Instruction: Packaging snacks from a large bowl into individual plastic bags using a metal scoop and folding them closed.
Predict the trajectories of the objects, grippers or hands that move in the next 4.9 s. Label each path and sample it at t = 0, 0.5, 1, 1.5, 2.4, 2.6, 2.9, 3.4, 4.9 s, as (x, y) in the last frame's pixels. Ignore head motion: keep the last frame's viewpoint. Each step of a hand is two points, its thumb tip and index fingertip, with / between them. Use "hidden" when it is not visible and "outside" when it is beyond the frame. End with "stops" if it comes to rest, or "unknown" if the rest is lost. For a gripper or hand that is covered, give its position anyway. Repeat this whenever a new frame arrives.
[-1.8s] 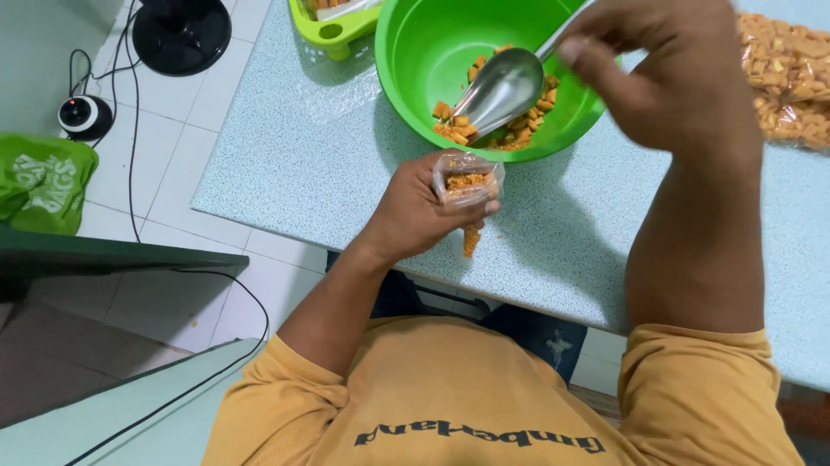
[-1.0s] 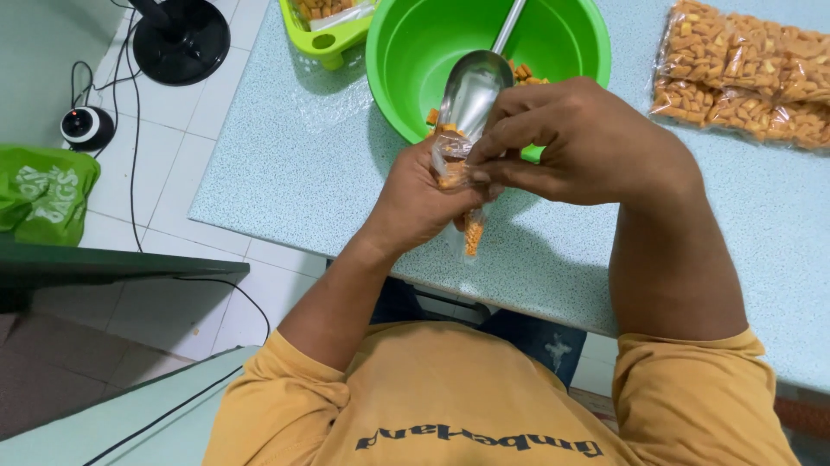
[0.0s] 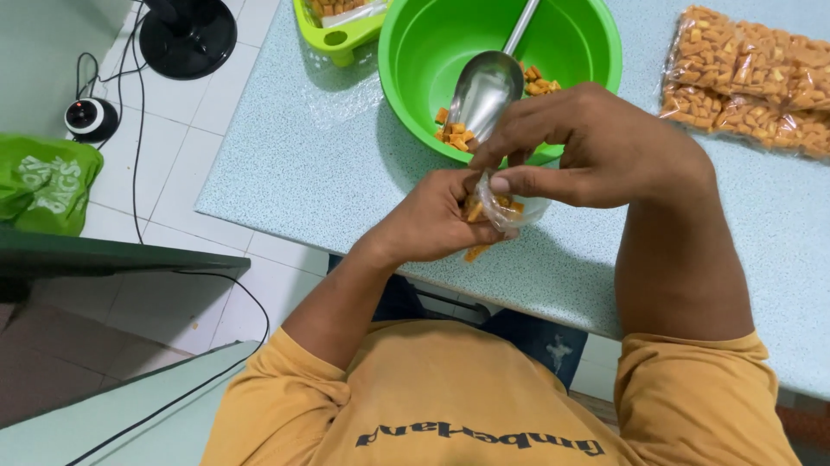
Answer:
small clear plastic bag of snacks: (494, 207) (498, 195) (493, 206) (481, 224) (477, 231) (477, 231) (474, 222) stops
left hand: (511, 236)/(507, 213) (513, 228)/(504, 212) (513, 240)/(499, 230) (497, 249)/(487, 237) (497, 254)/(487, 243) (498, 255)/(481, 247) (497, 249)/(476, 247) stops
right hand: (496, 187)/(473, 169) (496, 153)/(494, 145) (490, 172)/(481, 160) (478, 176)/(460, 152) (477, 215)/(466, 207) (476, 211)/(468, 208) (474, 198)/(472, 194) (477, 192)/(472, 194) (476, 185)/(467, 181)

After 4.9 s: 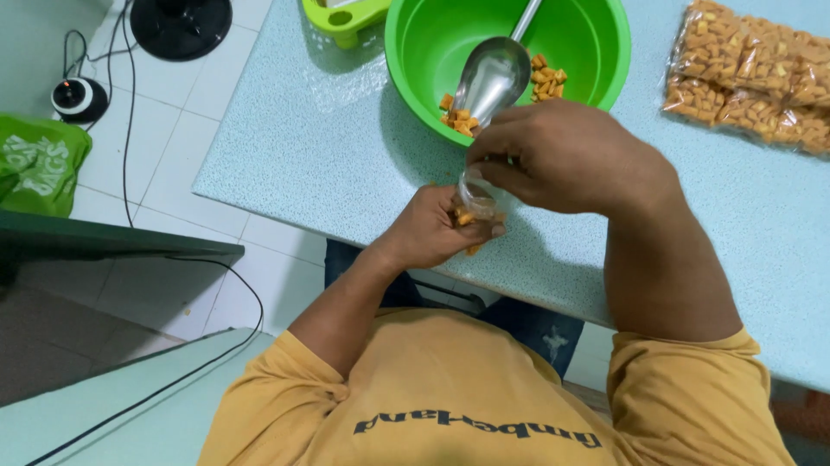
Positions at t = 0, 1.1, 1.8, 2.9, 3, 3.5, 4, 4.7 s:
small clear plastic bag of snacks: (477, 205) (474, 199) (481, 192) (476, 190) (480, 193) (452, 241) (487, 264) (517, 308)
metal scoop: (494, 76) (494, 76) (494, 76) (494, 76) (494, 76) (517, 142) (540, 106) (605, 139)
large green plastic bowl: (507, 54) (507, 54) (507, 54) (507, 54) (507, 54) (507, 54) (507, 54) (543, 147)
left hand: (499, 230)/(476, 232) (484, 217)/(488, 212) (465, 214)/(492, 173) (480, 213)/(483, 206) (480, 217)/(483, 213) (463, 265)/(485, 232) (475, 269)/(495, 236) (479, 290)/(507, 273)
right hand: (483, 168)/(473, 164) (486, 185)/(485, 197) (501, 162)/(496, 163) (513, 140)/(527, 119) (519, 151)/(533, 137) (535, 76)/(564, 94) (569, 31)/(575, 58) (656, 66)/(682, 96)

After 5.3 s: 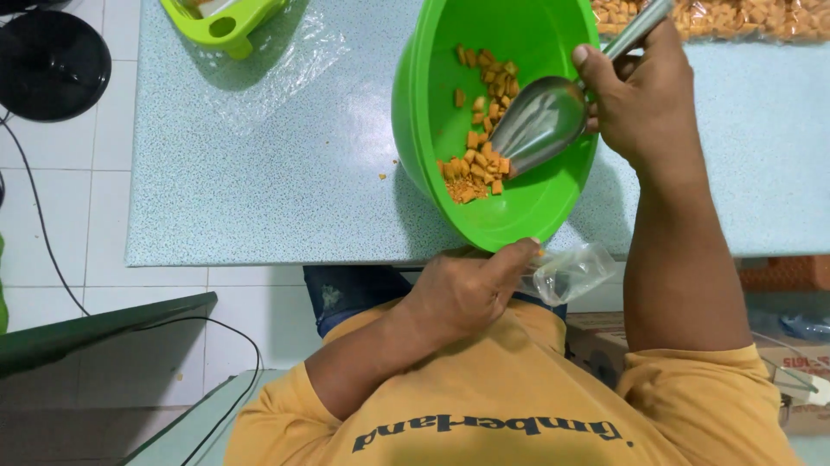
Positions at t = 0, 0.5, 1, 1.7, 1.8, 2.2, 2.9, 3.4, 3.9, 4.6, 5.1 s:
small clear plastic bag of snacks: (565, 274) (543, 246) (450, 187) (436, 185) (437, 186) (438, 188) (517, 269) stops
metal scoop: (546, 119) (496, 116) (551, 42) (512, 71) (505, 88) (514, 91) (547, 115) (532, 136) (563, 91) (562, 79) (551, 115)
large green plastic bowl: (499, 116) (478, 99) (446, 72) (446, 72) (446, 72) (446, 72) (496, 97) stops
left hand: (519, 268)/(532, 245) (498, 252)/(510, 227) (443, 215)/(454, 184) (443, 212)/(454, 174) (445, 212)/(453, 180) (437, 205)/(448, 178) (476, 254)/(493, 223) (486, 255)/(501, 221) stops
right hand: (582, 51)/(611, 50) (534, 44)/(544, 51) outside outside outside outside (589, 59)/(625, 41) (562, 90)/(597, 61) (605, 58)/(645, 30) (610, 48)/(654, 21) (581, 76)/(616, 41)

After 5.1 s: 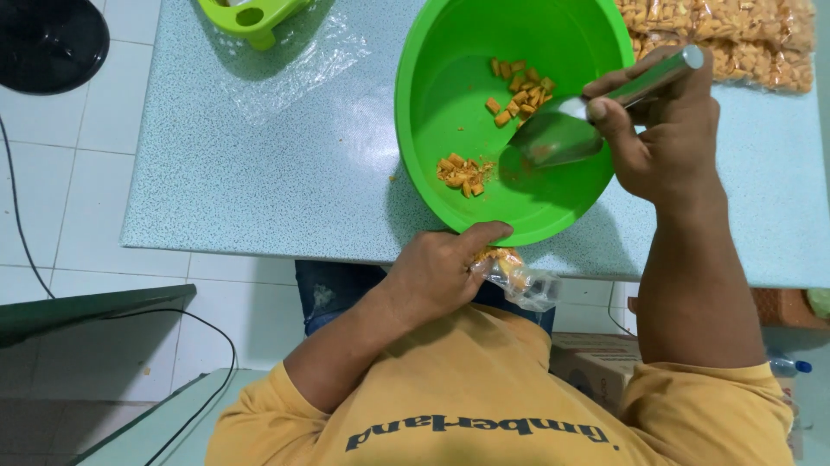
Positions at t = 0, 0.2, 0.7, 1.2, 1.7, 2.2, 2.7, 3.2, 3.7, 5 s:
small clear plastic bag of snacks: (517, 277) (519, 279) (523, 282) (521, 281) (536, 282) (556, 286) (535, 276) (475, 216) (460, 191) (470, 204)
metal scoop: (565, 131) (578, 113) (580, 114) (566, 143) (570, 137) (547, 148) (547, 93) (598, 65) (590, 60) (548, 113)
large green plastic bowl: (514, 114) (520, 113) (531, 118) (528, 117) (536, 118) (545, 117) (531, 108) (501, 83) stops
left hand: (486, 265)/(506, 228) (487, 266)/(507, 229) (488, 267)/(512, 233) (485, 266)/(511, 231) (495, 259)/(523, 235) (504, 264)/(533, 247) (498, 260)/(521, 229) (472, 227)/(493, 179) (466, 212)/(476, 189) (469, 220)/(483, 202)
right hand: (595, 98)/(631, 68) (618, 76)/(654, 56) (628, 78)/(669, 51) (599, 111)/(634, 86) (621, 84)/(657, 72) (587, 98)/(601, 99) (605, 45)/(596, 74) (672, 6)/(650, 39) outside/(650, 30) (602, 26)/outside

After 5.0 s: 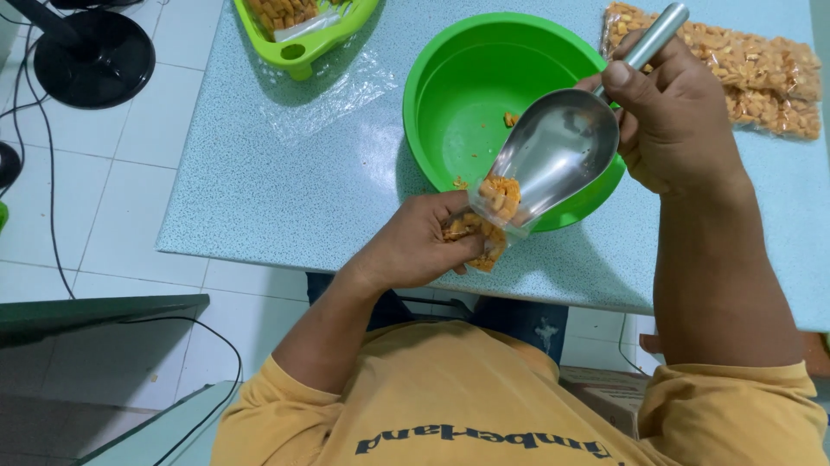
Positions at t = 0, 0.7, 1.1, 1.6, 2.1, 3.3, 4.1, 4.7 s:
small clear plastic bag of snacks: (484, 229) (486, 235) (486, 239) (495, 240) (459, 233) (444, 229) (465, 244) (507, 261)
metal scoop: (560, 149) (564, 155) (564, 166) (593, 146) (596, 152) (533, 163) (492, 136) (492, 136)
left hand: (482, 244)/(497, 228) (489, 249)/(505, 222) (495, 258)/(507, 232) (501, 261)/(510, 237) (479, 257)/(481, 242) (464, 252)/(465, 239) (480, 260)/(479, 248) (507, 282)/(519, 256)
right hand: (611, 75)/(621, 53) (621, 71)/(653, 43) (628, 99)/(673, 49) (697, 68)/(739, 25) (684, 105)/(709, 97) (626, 162)/(640, 136) (573, 231)/(580, 195) (549, 244)/(548, 238)

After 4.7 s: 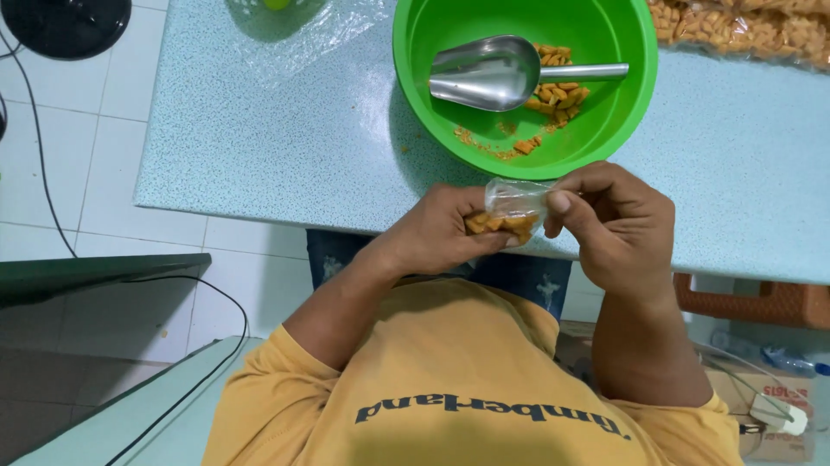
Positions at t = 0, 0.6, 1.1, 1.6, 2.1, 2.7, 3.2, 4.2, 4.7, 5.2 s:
small clear plastic bag of snacks: (508, 215) (519, 252) (511, 251) (521, 229) (520, 223) (528, 224) (532, 218) (519, 212) (523, 218) (512, 195)
large green plastic bowl: (524, 62) (524, 62) (524, 62) (524, 62) (524, 62) (524, 62) (524, 62) (524, 62) (523, 56) outside
left hand: (508, 237)/(521, 209) (502, 263)/(515, 248) (505, 265)/(480, 255) (508, 253)/(528, 237) (509, 238)/(526, 225) (517, 239)/(527, 233) (519, 239)/(527, 232) (518, 241)/(522, 233) (501, 254)/(518, 235) (501, 238)/(510, 216)
right hand: (555, 195)/(555, 189) (548, 248)/(524, 208) (526, 251)/(504, 252) (617, 218)/(642, 216) (535, 220)/(539, 216) (601, 194)/(586, 166) (606, 232)/(596, 211) (541, 186)/(545, 165) (557, 167)/(564, 143) (554, 77)/(568, 40)

